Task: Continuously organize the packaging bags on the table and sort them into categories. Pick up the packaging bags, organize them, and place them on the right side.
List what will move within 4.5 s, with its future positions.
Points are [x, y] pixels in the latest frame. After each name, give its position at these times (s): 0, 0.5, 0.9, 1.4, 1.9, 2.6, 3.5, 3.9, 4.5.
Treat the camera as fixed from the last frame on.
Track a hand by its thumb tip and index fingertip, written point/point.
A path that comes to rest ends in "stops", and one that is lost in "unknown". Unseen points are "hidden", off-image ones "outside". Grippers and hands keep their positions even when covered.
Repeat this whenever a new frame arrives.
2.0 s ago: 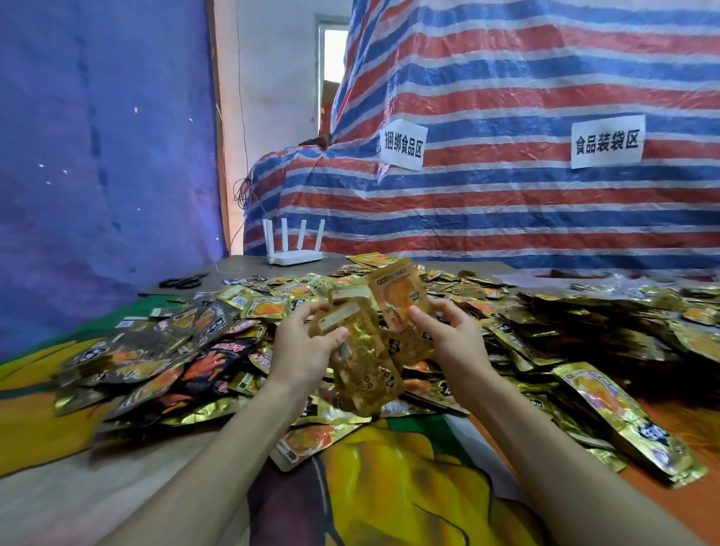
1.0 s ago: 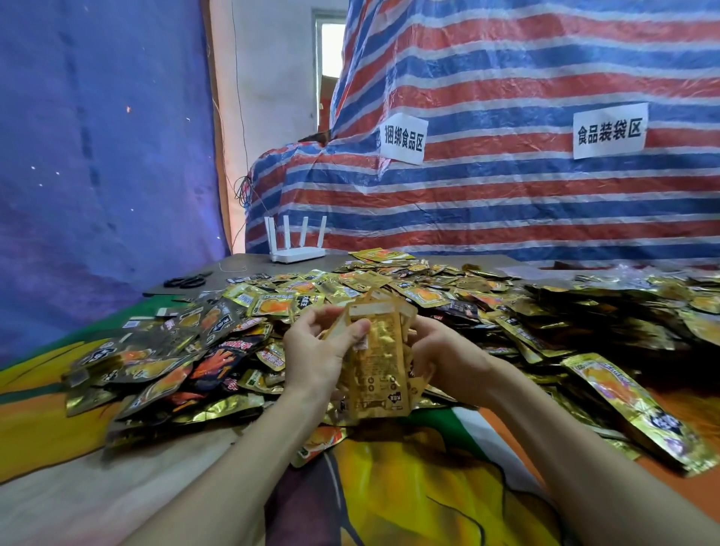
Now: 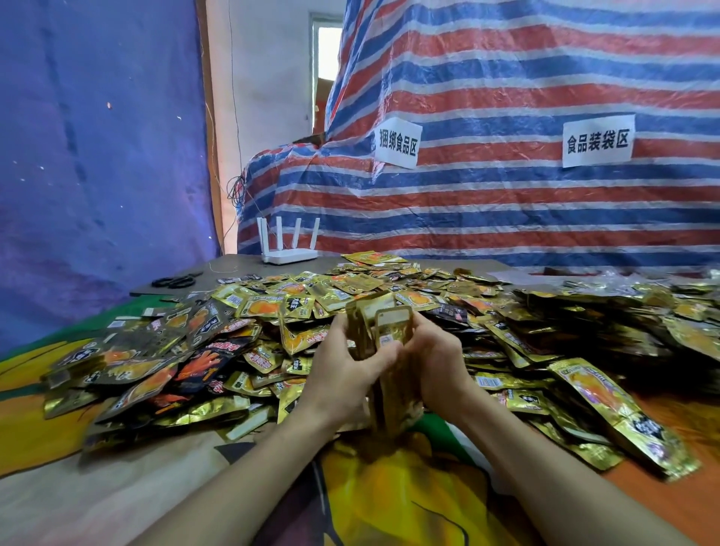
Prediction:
stack of gold snack packets: [385, 360] [376, 381] [374, 382] [388, 387] [386, 388] [381, 389] [363, 376] [368, 381] [337, 345]
yellow rubber band: hidden hidden hidden hidden hidden [618, 349] [475, 344] [416, 342] [353, 356]
left hand: [401, 346]/[382, 320] [391, 376]/[398, 355] [398, 386]/[387, 347] [423, 400]/[409, 344] [413, 398]/[415, 351] [405, 394]/[416, 351] [376, 371]/[391, 341] [381, 382]/[397, 373] [342, 320]/[342, 324]
right hand: [403, 343]/[371, 329] [381, 316]/[368, 318] [428, 343]/[417, 352] [708, 391]/[670, 376] outside/[700, 416] [619, 336]/[619, 342] [438, 335]/[433, 340] [409, 343]/[401, 300] [337, 390]/[349, 334]

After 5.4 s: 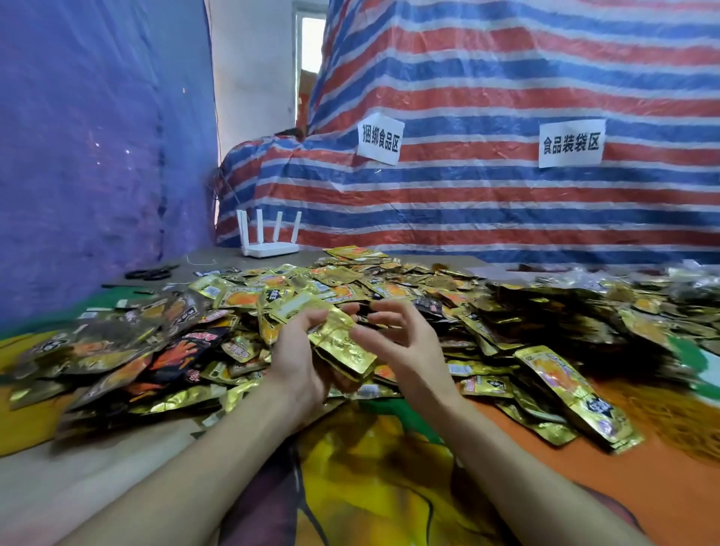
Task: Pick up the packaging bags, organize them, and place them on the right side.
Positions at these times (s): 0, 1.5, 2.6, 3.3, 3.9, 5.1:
stack of gold snack packets: hidden hidden [371, 312] [367, 318] [366, 351] [356, 327]
left hand: [330, 311]/[364, 307] [328, 346]/[333, 323] [378, 340]/[368, 327] [365, 298]/[359, 295] [354, 356]/[352, 324] [365, 339]/[346, 317]
right hand: [347, 338]/[360, 314] [448, 297]/[447, 278] [400, 306]/[396, 302] [384, 300]/[388, 295] [392, 353]/[390, 317] [387, 322]/[375, 310]

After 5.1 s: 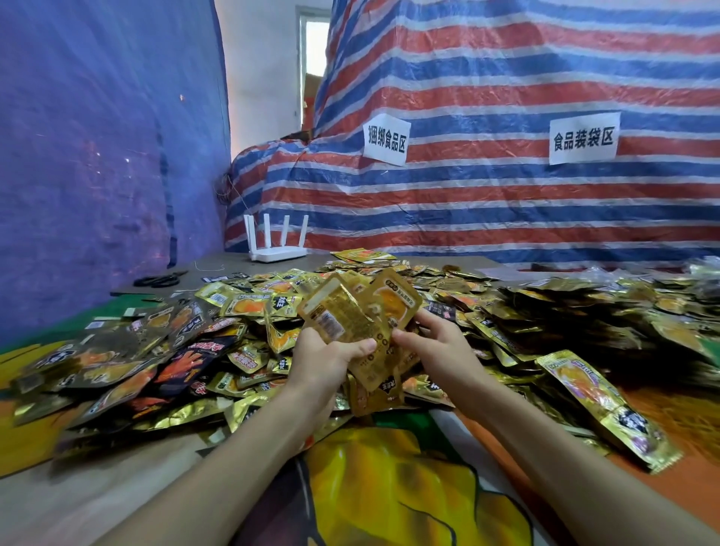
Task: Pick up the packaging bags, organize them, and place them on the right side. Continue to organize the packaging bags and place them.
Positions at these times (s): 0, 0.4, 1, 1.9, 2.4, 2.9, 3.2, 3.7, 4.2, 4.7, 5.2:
stack of gold snack packets: [366, 335] [395, 335] [405, 357] [406, 380] [405, 382] [405, 385] [405, 387] [400, 382] [369, 359] [348, 359] [354, 362]
yellow rubber band: hidden hidden hidden hidden hidden hidden [698, 393] [613, 329] [543, 329] [477, 329] [414, 329]
left hand: [376, 348]/[355, 325] [413, 377]/[391, 333] [429, 363]/[411, 324] [425, 411]/[421, 377] unknown
right hand: [397, 329]/[385, 317] [423, 325]/[397, 316] [412, 287]/[392, 316] [516, 341]/[511, 343] [704, 422]/[692, 418] [702, 403]/[689, 399] [689, 374]/[696, 376] [593, 298]/[605, 295] [402, 331]/[408, 317] [390, 376]/[384, 371] [410, 320]/[397, 289]

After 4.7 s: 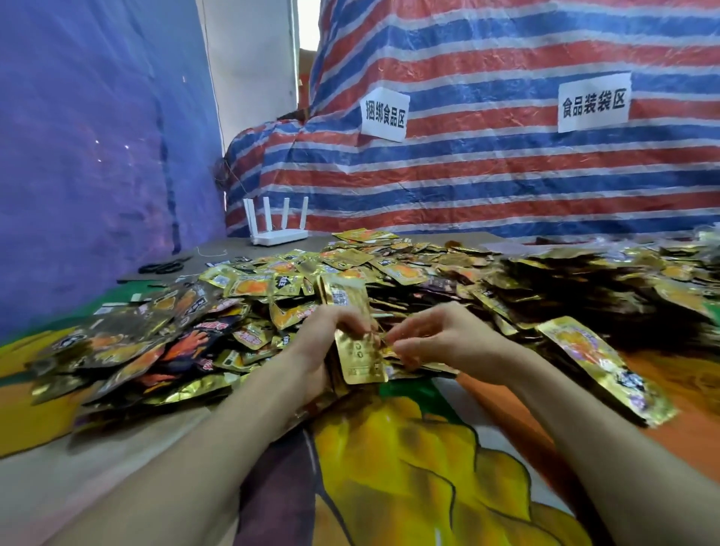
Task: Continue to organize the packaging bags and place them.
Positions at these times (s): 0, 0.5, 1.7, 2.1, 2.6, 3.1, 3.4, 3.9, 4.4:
stack of gold snack packets: [352, 332] [358, 335] [353, 306] [369, 296] [520, 203] [511, 233] hidden hidden hidden
yellow rubber band: [481, 299] [417, 301] hidden hidden hidden hidden hidden hidden hidden
left hand: [370, 338]/[382, 330] [373, 336]/[386, 317] [366, 285]/[392, 292] [405, 300]/[411, 308] [466, 268]/[465, 273] [401, 305]/[401, 304] [319, 343]/[314, 304] [327, 332]/[316, 302] [313, 293]/[319, 272]
right hand: [395, 348]/[389, 344] [413, 292]/[399, 261] [347, 351]/[363, 284] [365, 361]/[380, 273] [513, 221]/[544, 178] [497, 235]/[512, 232] [392, 304]/[386, 273] [373, 323]/[370, 300] [373, 313]/[363, 304]

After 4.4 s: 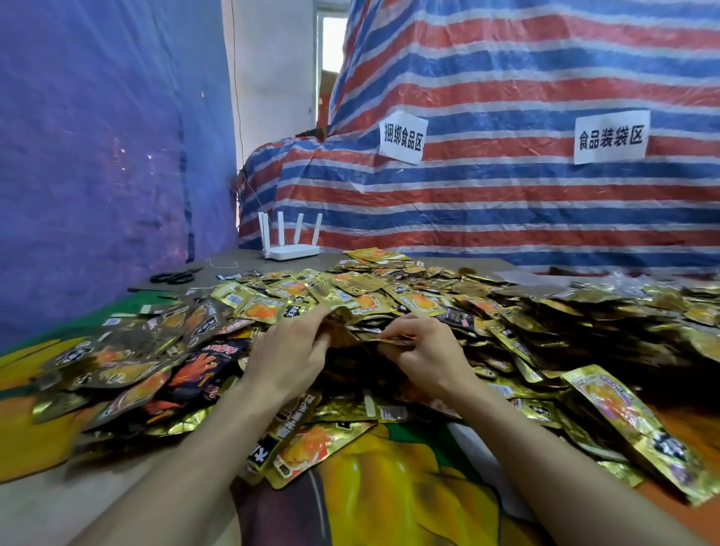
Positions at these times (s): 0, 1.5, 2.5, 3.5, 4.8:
stack of gold snack packets: [358, 329] [394, 334] [384, 353] [323, 346] [366, 361]
left hand: [326, 323]/[333, 300] [385, 341]/[383, 306] [400, 375]/[367, 334] [333, 319]/[346, 318] [395, 361]/[390, 361]
right hand: [386, 346]/[376, 336] [383, 300]/[387, 296] [413, 303]/[368, 322] [368, 329]/[363, 349] [428, 372]/[406, 377]

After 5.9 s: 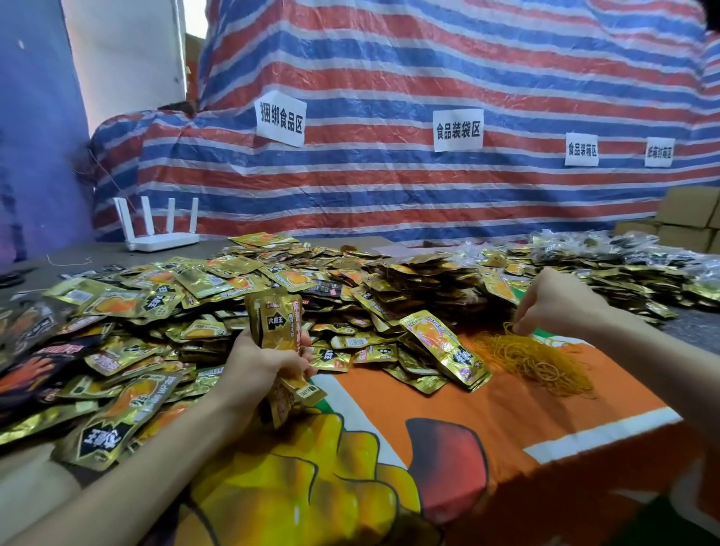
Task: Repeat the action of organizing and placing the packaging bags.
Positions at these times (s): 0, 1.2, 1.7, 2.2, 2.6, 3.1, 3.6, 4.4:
stack of gold snack packets: [281, 351] [254, 331] [242, 340] [238, 341] [210, 314] [234, 303] [236, 305] [247, 324]
yellow rubber band: [510, 330] hidden hidden [297, 298] [244, 322] hidden hidden hidden
left hand: [311, 370]/[312, 342] [279, 342]/[293, 333] [262, 344]/[282, 317] [265, 340]/[273, 326] [248, 311]/[235, 290] [250, 286]/[271, 282] [231, 274]/[252, 267] [251, 315]/[236, 284]
right hand: [519, 331]/[516, 328] [279, 306]/[285, 310] [327, 298]/[327, 306] [287, 313]/[286, 277] [217, 360]/[237, 306] [221, 364]/[247, 297] [242, 351]/[250, 306] [239, 355]/[255, 307]

